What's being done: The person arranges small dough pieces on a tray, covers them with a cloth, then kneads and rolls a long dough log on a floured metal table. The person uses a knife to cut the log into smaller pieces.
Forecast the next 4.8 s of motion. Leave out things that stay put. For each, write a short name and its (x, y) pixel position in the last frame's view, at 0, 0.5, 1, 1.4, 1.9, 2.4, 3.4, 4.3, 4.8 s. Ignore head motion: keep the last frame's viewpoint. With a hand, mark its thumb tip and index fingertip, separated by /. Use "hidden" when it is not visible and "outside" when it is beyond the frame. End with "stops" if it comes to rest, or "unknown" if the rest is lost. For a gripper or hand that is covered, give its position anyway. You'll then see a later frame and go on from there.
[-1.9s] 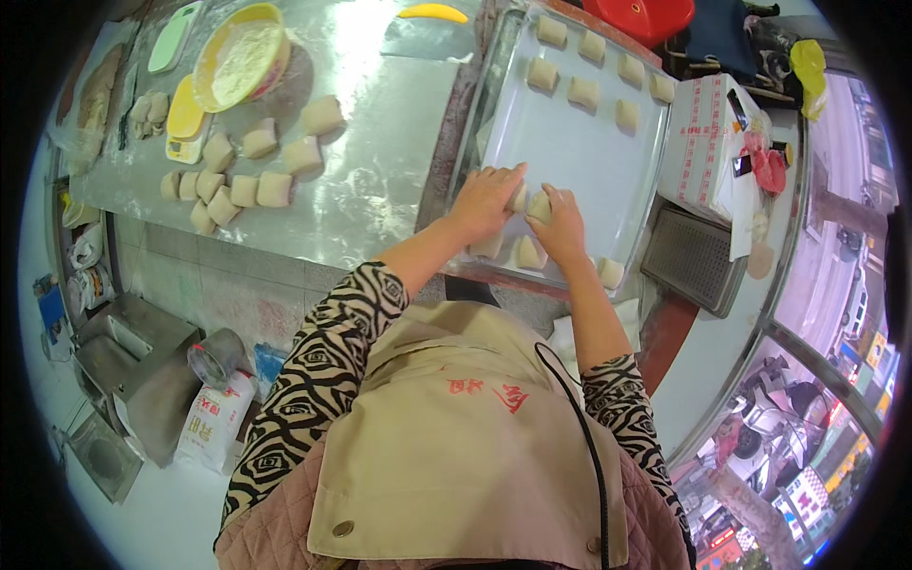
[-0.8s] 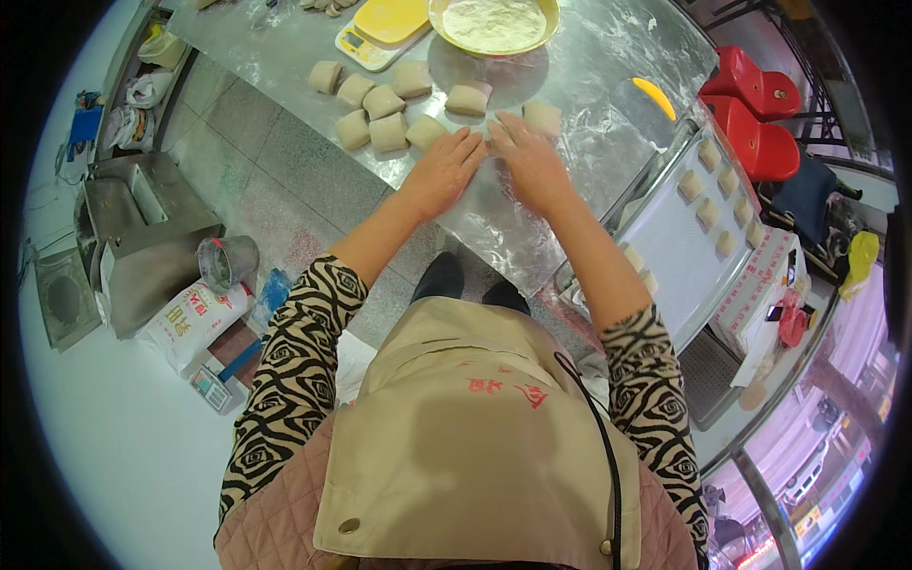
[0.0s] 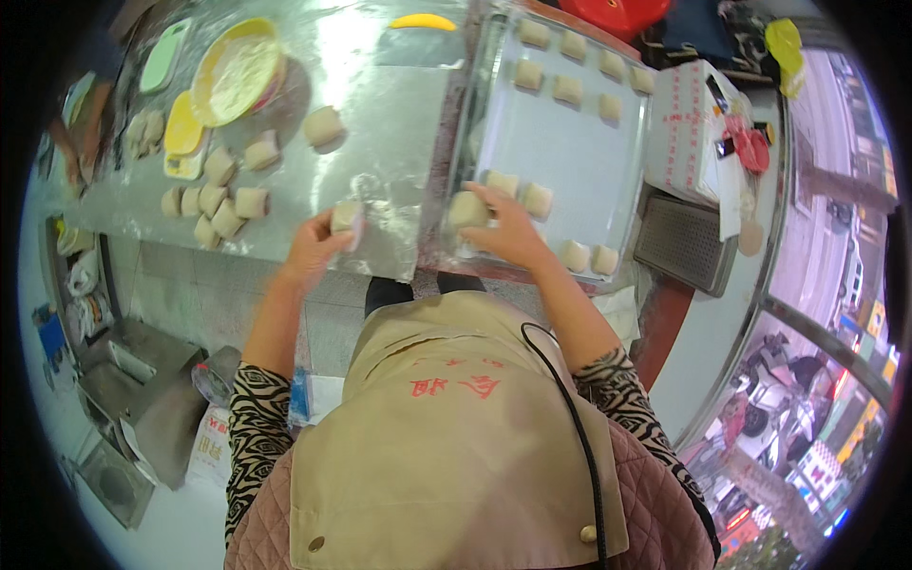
small dough piece: (346, 219) (576, 213) (572, 216) (574, 210) (587, 209) stops
small dough piece: (469, 209) (602, 217) (607, 223) (616, 224) (616, 224) (611, 225) hidden (623, 220) (623, 220)
small dough piece: (251, 202) (251, 202) (251, 202) (251, 202) (251, 202) (251, 202) (264, 190) (303, 225) (460, 144)
small dough piece: (323, 127) (323, 127) (323, 127) (323, 127) (323, 127) (323, 127) (323, 127) (363, 167) (551, 150)
left hand: (353, 232)/(356, 211) (570, 227)/(585, 202) (521, 218)/(543, 190) (522, 208)/(542, 187) (488, 206)/(506, 177) (490, 210)/(501, 181) (289, 196)/(278, 171) (311, 247)/(305, 200) (469, 156)/(470, 133)
right hand: (468, 231)/(470, 185) (598, 232)/(602, 198) (604, 241)/(609, 204) (566, 228)/(569, 191) (530, 212)/(534, 175) (612, 240)/(616, 205) (370, 141)/(361, 101) (370, 188)/(361, 151) (540, 163)/(545, 142)

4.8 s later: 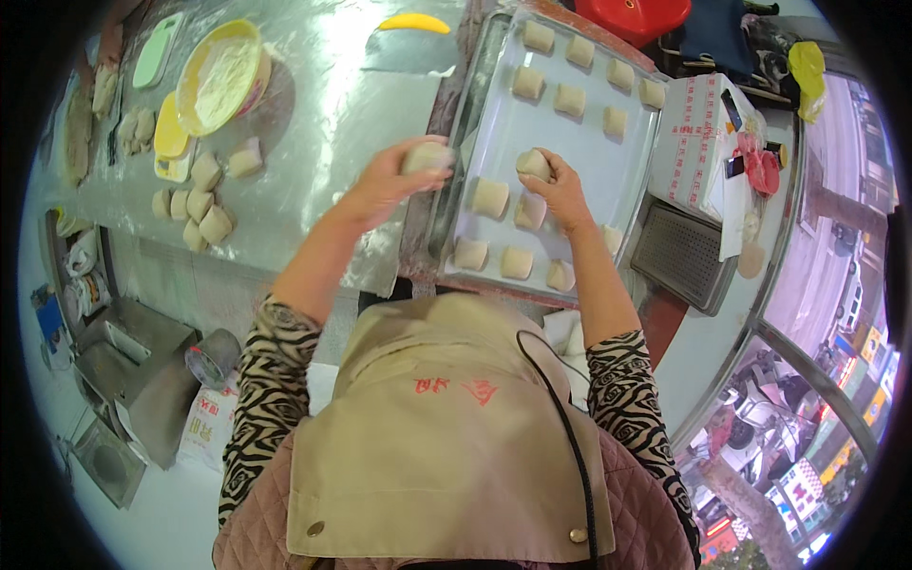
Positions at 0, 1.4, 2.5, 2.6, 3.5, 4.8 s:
small dough piece: (428, 160) (501, 138) stops
small dough piece: (533, 165) (554, 159) (554, 159) (554, 159) (551, 158) hidden
small dough piece: (245, 160) (245, 160) (485, 174) (568, 183) (620, 184) (620, 184)
small dough piece: (215, 224) (215, 224) (233, 228) (224, 234) (583, 168) hidden
small dough piece: (195, 235) (195, 235) (195, 235) (195, 235) (195, 235) (223, 233)
left hand: (435, 174)/(443, 145) (268, 224)/(248, 203) (233, 243)/(217, 217) (235, 237)/(213, 216) (547, 166)/(560, 141) (239, 231)/(215, 226)
right hand: (521, 177)/(531, 152) (406, 154)/(402, 118) (476, 196)/(482, 167) (556, 196)/(566, 175) (582, 187)/(597, 150) (240, 185)/(215, 166)

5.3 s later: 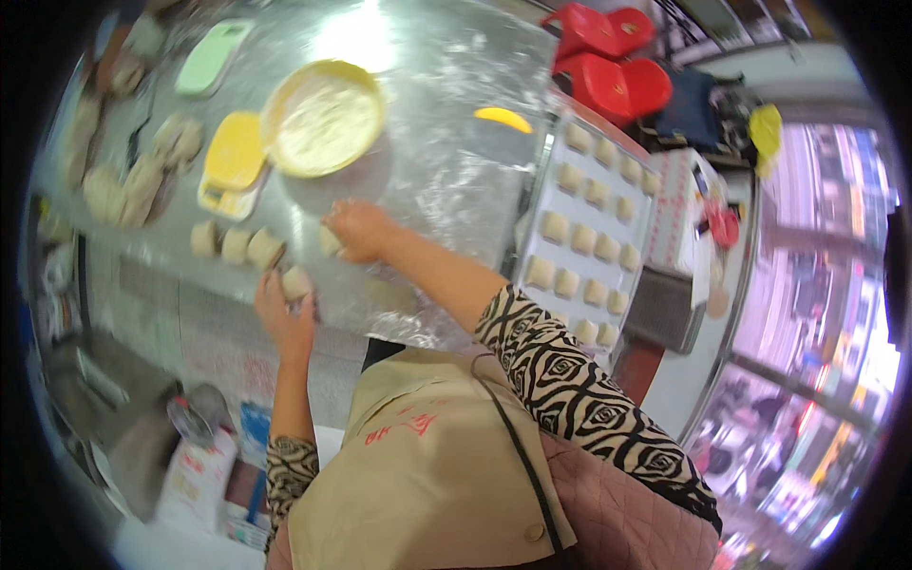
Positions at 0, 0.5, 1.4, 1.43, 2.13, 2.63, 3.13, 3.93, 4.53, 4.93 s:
small dough piece: (333, 237) (631, 234) (622, 206) (621, 206) (630, 213) (630, 213) (630, 213) (630, 213) (645, 209) (667, 228)
small dough piece: (624, 209) (624, 209) (614, 199) (618, 199) (607, 198) (610, 200) (610, 200) (617, 193) (635, 204) (635, 204)
left hand: (306, 298)/(274, 269) (516, 269)/(530, 244) (597, 209)/(617, 186) (595, 211)/(614, 186) (480, 237)/(484, 219) (481, 239)/(481, 232) (479, 238)/(482, 228) (476, 234)/(477, 226) (473, 231)/(478, 222) (476, 227)/(478, 218)
right hand: (344, 252)/(328, 221) (623, 237)/(630, 224) (617, 217)/(625, 192) (616, 218)/(626, 192) (589, 206)/(601, 174) (538, 189)/(542, 156) (572, 201)/(578, 173) (592, 208)/(605, 181) (620, 223)/(632, 199) (616, 319)/(620, 315)

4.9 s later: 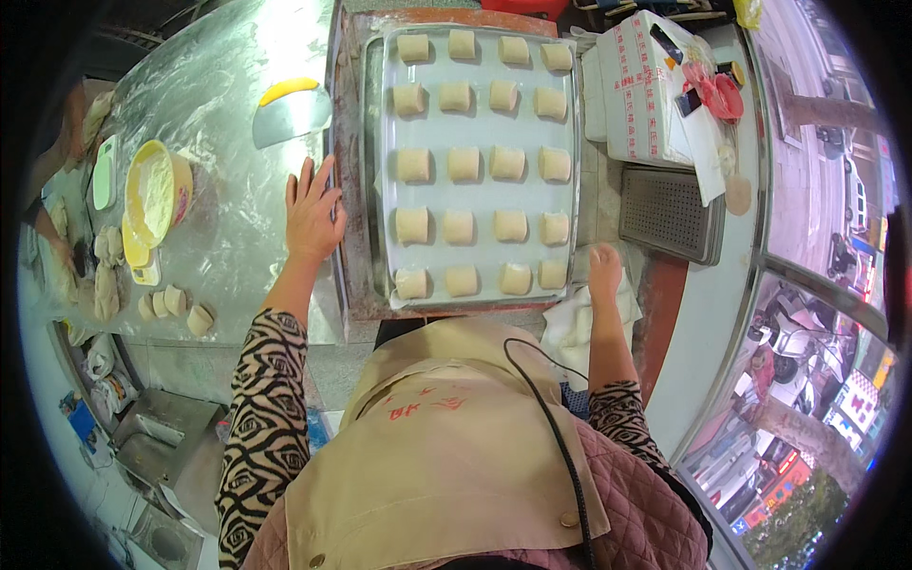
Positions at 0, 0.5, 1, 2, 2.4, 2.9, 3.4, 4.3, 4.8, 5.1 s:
metal tray with white liner: (482, 164) (482, 164) (482, 164) (482, 164) (482, 164) (494, 160) (389, 103) (267, 82) (276, 75) (260, 82)
beige liner cloth: hidden hidden hidden hidden hidden (369, 127) (369, 127) (369, 127) (327, 242) (370, 242)
left hand: (335, 206)/(336, 195) (395, 255)/(386, 227) (369, 243)/(376, 242) (375, 217)/(390, 226) (379, 206)/(389, 224) (375, 216)/(392, 228) (281, 185)/(301, 190) (223, 194)/(233, 183) (298, 277)/(299, 263) (362, 361)/(377, 332)
right hand: (590, 247)/(597, 240) (571, 261)/(575, 253) (571, 239)/(568, 248) (588, 242)/(575, 243) (593, 214)/(574, 218) (617, 230)/(599, 224) (566, 151)/(549, 148) (431, 56)/(420, 70) (412, 54)/(408, 69) (393, 70)/(393, 83)

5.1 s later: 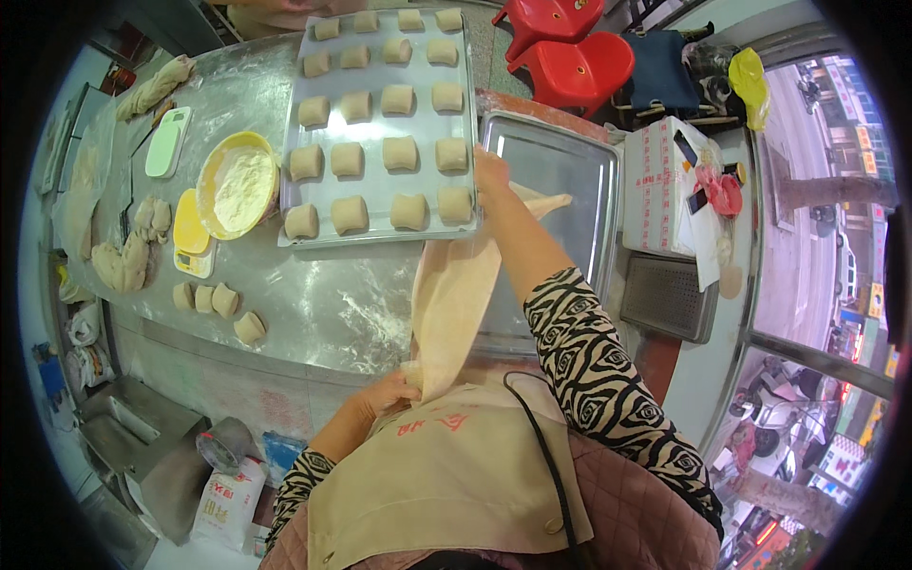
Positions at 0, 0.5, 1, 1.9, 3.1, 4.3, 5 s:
beige liner cloth: (456, 292) (484, 282) (526, 308) (629, 90) (533, 227) (534, 245) (534, 242)
left hand: (418, 395)/(433, 372) (438, 366)/(464, 335) (489, 369)/(513, 324) (559, 3)/(565, 9) (442, 307)/(442, 310) (445, 324)/(428, 310) (446, 335)/(424, 309)
right hand: (477, 145)/(471, 155) (531, 267)/(524, 278) (557, 334)/(529, 332) (759, 155)/(752, 135) (572, 324)/(574, 326) (578, 335)/(588, 338) (575, 343)/(590, 339)

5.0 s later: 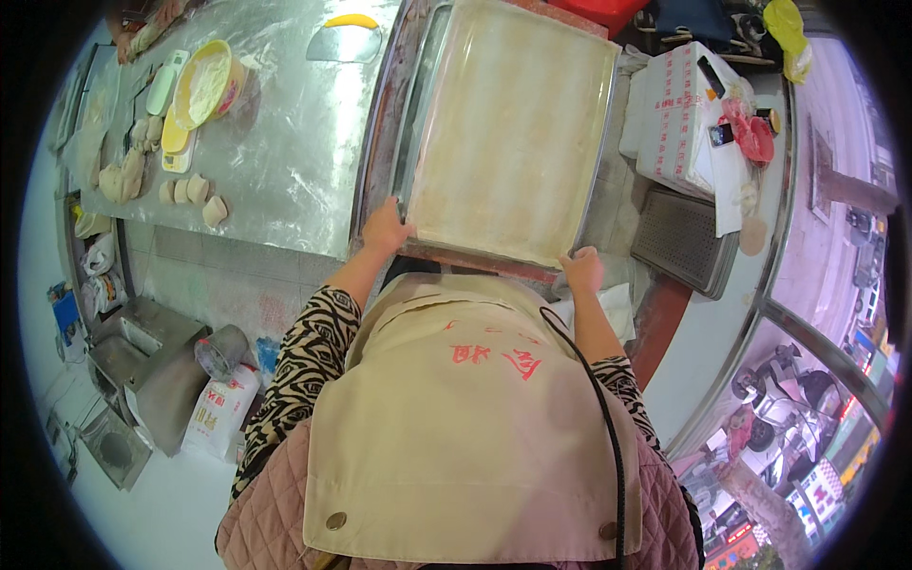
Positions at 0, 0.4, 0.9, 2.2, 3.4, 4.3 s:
small dough piece: (215, 211) (215, 211) (215, 211) (249, 201) (484, 227) hidden
small dough piece: (198, 188) (198, 188) (198, 188) (201, 192) (441, 224) hidden
left hand: (411, 227)/(392, 199) (433, 221)/(439, 196) (442, 236)/(461, 206) (221, 199)/(206, 180) (438, 234)/(449, 206) (184, 197)/(169, 178)
right hand: (560, 258)/(578, 256) (551, 235)/(563, 213) (559, 214)/(570, 162) (264, 202)/(246, 194) (483, 245)/(487, 211) (262, 208)/(250, 192)

